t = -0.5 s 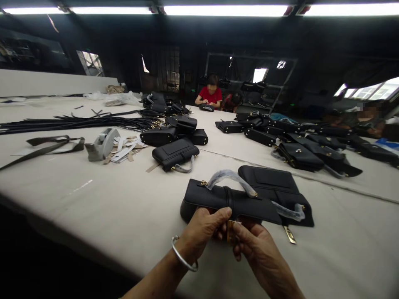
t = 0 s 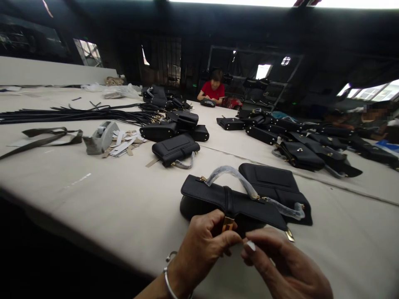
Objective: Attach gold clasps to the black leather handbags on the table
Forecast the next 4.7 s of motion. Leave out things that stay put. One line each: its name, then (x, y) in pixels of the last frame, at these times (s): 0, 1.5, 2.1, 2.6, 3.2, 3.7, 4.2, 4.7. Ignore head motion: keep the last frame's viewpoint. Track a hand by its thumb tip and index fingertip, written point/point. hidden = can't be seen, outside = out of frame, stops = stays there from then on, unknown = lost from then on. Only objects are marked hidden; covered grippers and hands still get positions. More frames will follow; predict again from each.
black leather handbag: (229, 206) (226, 202) (224, 202) (224, 205) (222, 203) (222, 202) (227, 205) (227, 209)
left hand: (241, 233)/(232, 234) (237, 221)/(234, 236) (236, 230)/(234, 237) (227, 221)/(222, 222) (221, 217)/(213, 227) (217, 213)/(217, 224) (216, 222)/(217, 233) (204, 216)/(207, 223)
right hand: (246, 248)/(244, 243) (240, 220)/(246, 229) (237, 222)/(245, 233) (233, 231)/(240, 246) (222, 232)/(222, 237) (247, 230)/(246, 223) (218, 243)/(214, 249) (214, 241)/(217, 255)

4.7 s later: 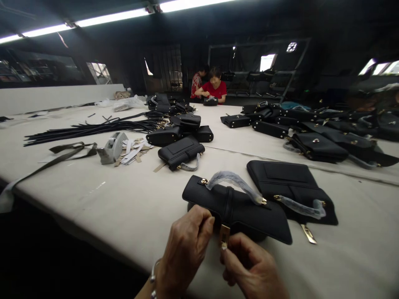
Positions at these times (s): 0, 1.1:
right hand: (219, 244)/(225, 258) (225, 222)/(220, 238)

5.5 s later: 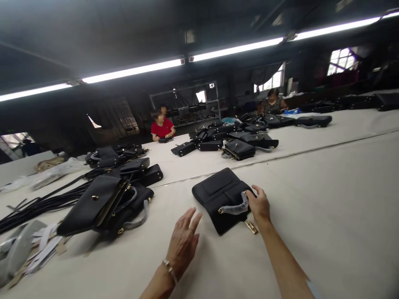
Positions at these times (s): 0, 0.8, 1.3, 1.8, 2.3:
black leather handbag: (223, 198) (210, 205) (197, 225) (188, 235) (188, 239)
left hand: (191, 233)/(200, 215) (182, 188)/(184, 192) (165, 214)/(163, 210) (176, 238)/(178, 237) (172, 239)/(169, 247)

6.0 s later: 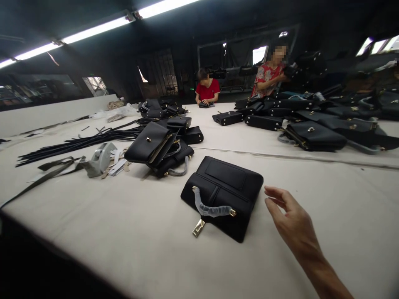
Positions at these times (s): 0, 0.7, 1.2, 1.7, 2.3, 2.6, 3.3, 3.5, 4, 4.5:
black leather handbag: (222, 194) (223, 195) (224, 192) (238, 188) (234, 193) (227, 193) (219, 192) stops
right hand: (267, 198)/(266, 190) (248, 210)/(253, 221) (248, 205)/(247, 209) (271, 238)/(242, 198) (227, 182)/(206, 186) (213, 178)/(194, 182) (203, 192)/(199, 192) (205, 191)/(195, 191) (204, 189)/(190, 188) (209, 186)/(190, 190)

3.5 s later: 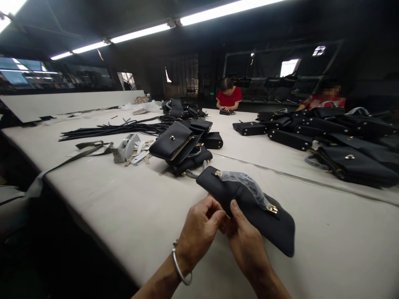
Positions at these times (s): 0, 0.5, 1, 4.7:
black leather handbag: (249, 208) (249, 207) (251, 207) (223, 226)
left hand: (224, 212)/(223, 219) (221, 213)/(223, 224) (221, 236)/(225, 243) unknown
right hand: (234, 201)/(219, 198) (234, 198)/(217, 194) (239, 196)/(217, 195) (206, 195)/(216, 191)

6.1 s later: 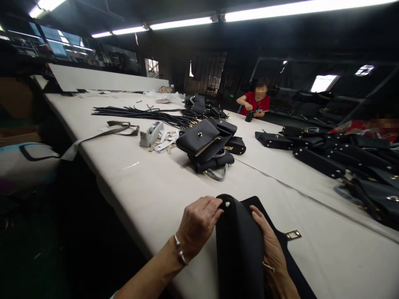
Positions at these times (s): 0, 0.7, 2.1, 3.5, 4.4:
black leather handbag: (248, 248) (249, 248) (246, 248) (245, 251) (260, 248)
left hand: (221, 208)/(224, 203) (222, 202)/(223, 209) (214, 203)/(217, 206) (212, 198)/(213, 204) (224, 240)/(226, 252)
right hand: (252, 212)/(251, 206) (253, 210)/(251, 208) (252, 210)/(251, 208) (253, 209)/(251, 207) (269, 206)/(271, 204)

